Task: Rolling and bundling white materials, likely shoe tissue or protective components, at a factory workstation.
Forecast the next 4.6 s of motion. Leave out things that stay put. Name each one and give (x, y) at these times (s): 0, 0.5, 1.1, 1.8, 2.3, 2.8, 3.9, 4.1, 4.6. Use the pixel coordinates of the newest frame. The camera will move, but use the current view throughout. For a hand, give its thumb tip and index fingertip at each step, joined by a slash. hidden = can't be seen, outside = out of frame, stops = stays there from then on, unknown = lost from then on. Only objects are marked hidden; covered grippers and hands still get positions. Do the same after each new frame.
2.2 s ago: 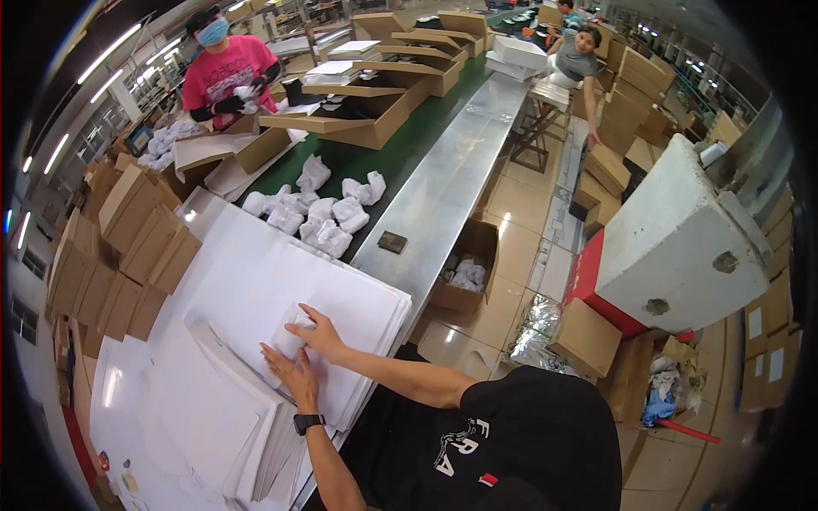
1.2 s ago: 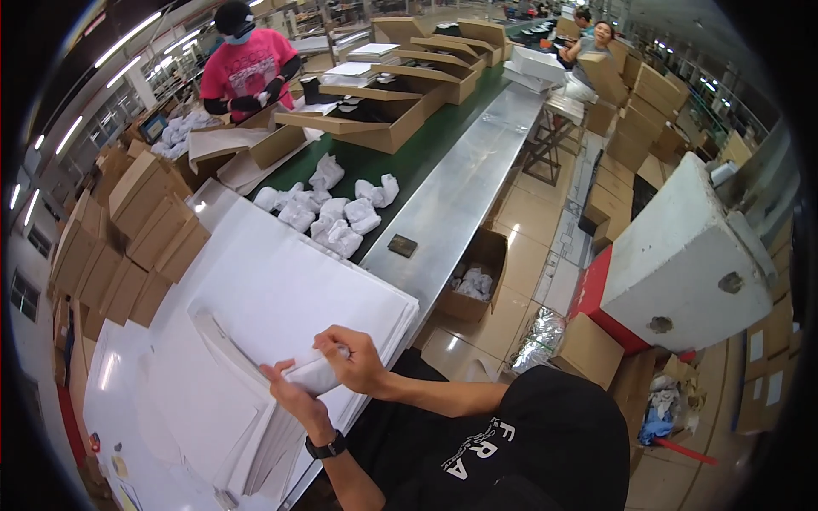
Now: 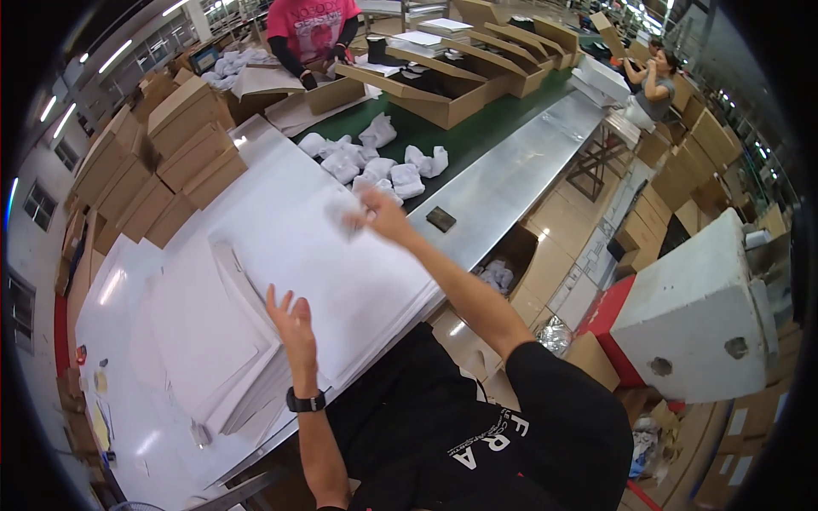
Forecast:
white tissue paper bundle: (346, 215) (363, 141) stops
white tissue paper bundle: hidden (226, 330) (166, 312) (197, 304) (284, 329) (342, 266) (333, 319) (315, 334) (333, 315)
left hand: (279, 312)/(267, 302) (199, 340)/(194, 336) (175, 330)/(165, 323) (163, 331)/(165, 332) (264, 321)/(257, 310) (333, 321)/(328, 318) (319, 341)/(317, 341) (311, 323)/(308, 333) (341, 336)/(323, 310)
right hand: (331, 229)/(343, 204) (342, 279)/(344, 268) (335, 281)/(336, 270) (320, 287)/(319, 265) (291, 324)/(281, 287) (353, 269)/(362, 248) (339, 328)/(331, 321) (331, 325)/(320, 309) (348, 328)/(332, 306)

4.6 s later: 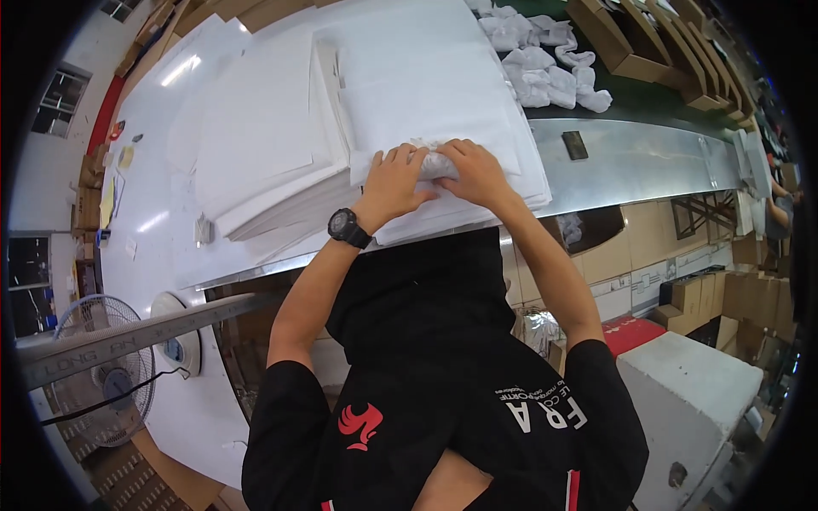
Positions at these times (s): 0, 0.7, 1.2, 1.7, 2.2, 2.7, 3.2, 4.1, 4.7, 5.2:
white tissue paper bundle: (435, 164) (446, 163) (404, 128) (381, 136) (420, 194) (411, 219) (429, 230) outside stops
white tissue paper bundle: hidden hidden hidden hidden hidden hidden hidden (245, 124) (214, 96) (261, 104)
left hand: (427, 189)/(427, 153) (433, 181)/(425, 152) (400, 147)/(394, 126) (387, 145)/(351, 122) (439, 220)/(422, 190) (381, 169)/(411, 218) (409, 195)/(451, 214) (250, 121)/(242, 113) (158, 107)/(158, 107) (270, 132)/(268, 128)
right hand: (440, 185)/(439, 155) (443, 174)/(451, 151) (403, 129)/(413, 118) (419, 131)/(435, 113) (472, 175)/(468, 174) (463, 198)/(450, 193) (478, 187)/(485, 165) (449, 153)/(459, 136) (461, 149)/(469, 136) (462, 148)/(469, 135)

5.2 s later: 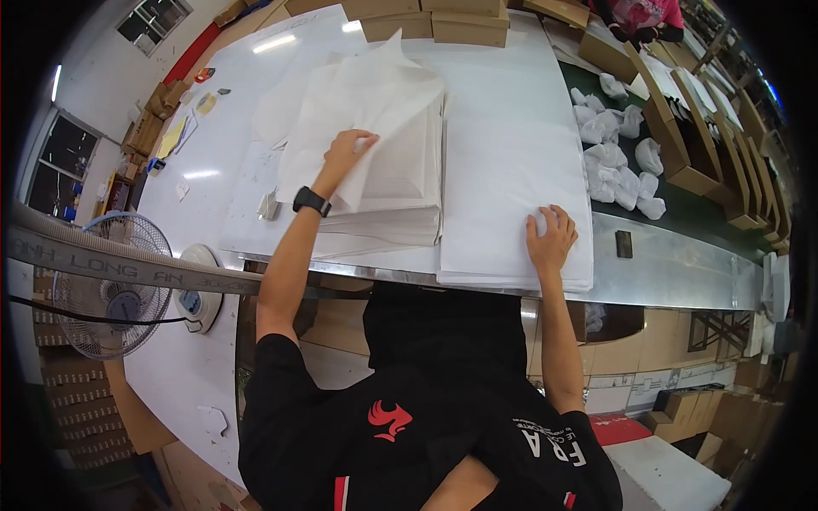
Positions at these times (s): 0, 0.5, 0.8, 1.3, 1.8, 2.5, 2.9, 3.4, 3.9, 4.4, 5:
white tissue paper bundle: (377, 115) (338, 98) (232, 77) (357, 72) (500, 177) (540, 194) (530, 201) (481, 240) (507, 217) (515, 221) (520, 221)
left hand: (377, 144)/(374, 139) (255, 87)/(246, 81) (278, 45)/(257, 39) (323, 52)/(332, 31) (467, 164)/(467, 150) (510, 268)/(513, 242) (478, 285)/(493, 267) (477, 282)/(474, 260) (502, 220)/(500, 217) (500, 240)/(512, 218) (511, 239)/(518, 213)

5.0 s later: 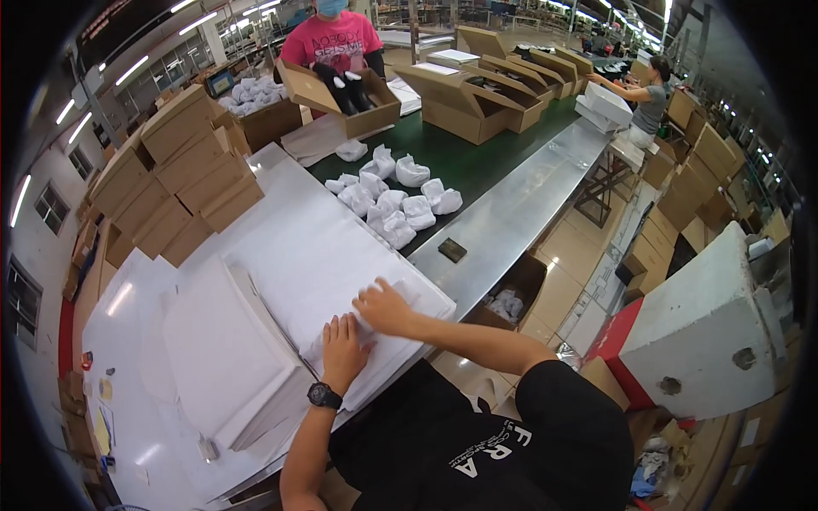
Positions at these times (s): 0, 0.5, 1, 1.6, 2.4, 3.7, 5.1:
white tissue paper bundle: (358, 319) (345, 309) (335, 324) (331, 328) (333, 355) (342, 226) (365, 182)
left hand: (364, 338)/(350, 317) (349, 325)/(337, 317) (350, 335)/(320, 314) (331, 328)/(280, 322) (275, 338)/(313, 349) (283, 337)/(259, 334) (216, 349)/(206, 345)
right hand: (358, 326)/(358, 301) (350, 319)/(352, 297) (337, 311)/(355, 292) (348, 313)/(340, 302) (337, 320)/(332, 322) (346, 238)/(357, 220) (372, 280)/(372, 273)

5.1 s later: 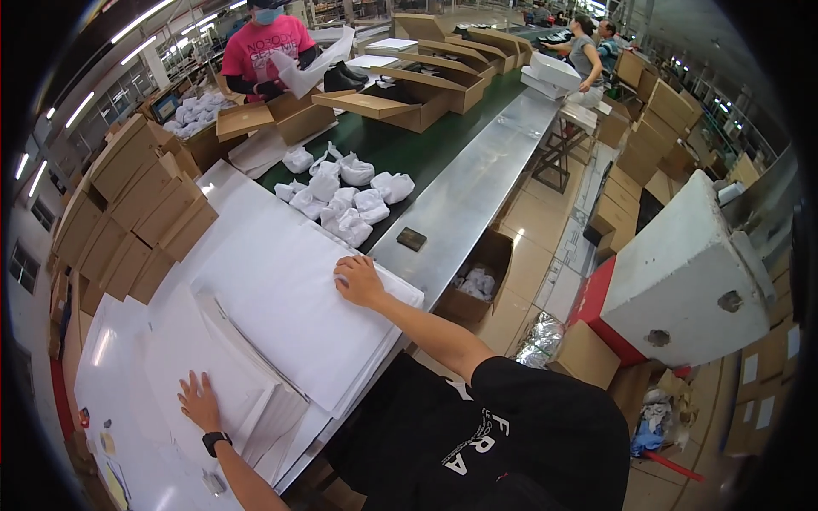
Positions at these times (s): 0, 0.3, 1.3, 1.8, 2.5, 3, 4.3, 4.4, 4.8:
white tissue paper bundle: (204, 370) (214, 394) (177, 388) (172, 388) (247, 398) (318, 282) (322, 313) (328, 345) (332, 351)
left hand: (200, 378)/(190, 376) (191, 390)/(188, 388) (191, 376)/(190, 374) (208, 385)/(197, 382) (206, 387)/(206, 368) (328, 341)/(328, 339) (363, 389)/(355, 372) (364, 392)/(358, 378) (346, 370)/(342, 366)
right hand: (339, 282)/(338, 275) (330, 286)/(328, 280) (343, 277)/(340, 270) (339, 281)/(337, 265) (264, 410)/(223, 355) (338, 285)/(343, 257) (351, 338)/(343, 307) (366, 362)/(344, 344) (366, 353)/(342, 339)

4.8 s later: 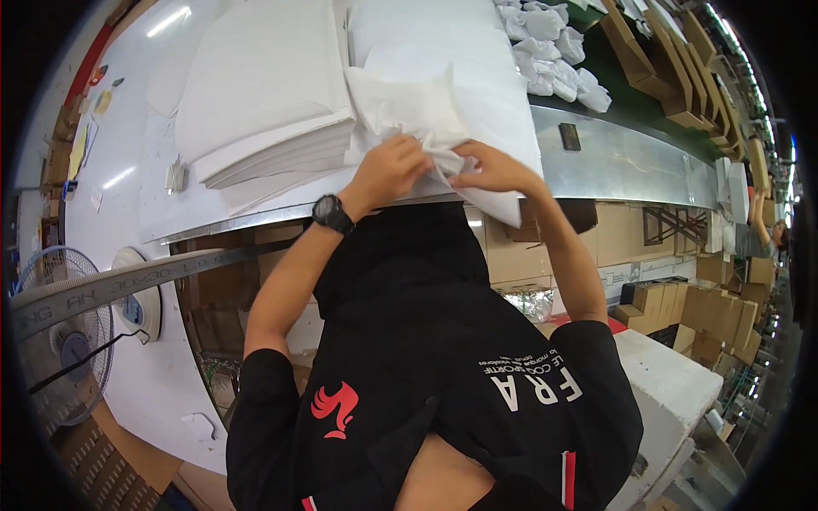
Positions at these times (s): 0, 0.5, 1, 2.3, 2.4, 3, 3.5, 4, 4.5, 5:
white tissue paper bundle: (428, 141) (423, 109) (444, 112) (430, 52) (452, 64) (400, 168) (385, 188) (433, 198) (575, 35) hidden
white tissue paper sheet: hidden hidden hidden hidden hidden (290, 35) (290, 35) (290, 35) (290, 35) (295, 67)
left hand: (429, 168)/(429, 162) (435, 140)/(442, 115) (432, 126)/(427, 105) (425, 73)/(372, 39) (445, 83)/(395, 42) (394, 183)/(389, 151) (343, 131)/(373, 174) (403, 141)/(430, 180) (377, 57)/(359, 24) (242, 67)/(241, 68)
right hand: (458, 173)/(450, 141) (443, 150)/(450, 121) (449, 119)/(463, 111) (469, 62)/(478, 36) (491, 86)/(496, 47) (427, 142)/(432, 127) (395, 140)/(393, 107) (450, 187)/(471, 159) (580, 65)/(587, 68) (471, 108)/(480, 100)

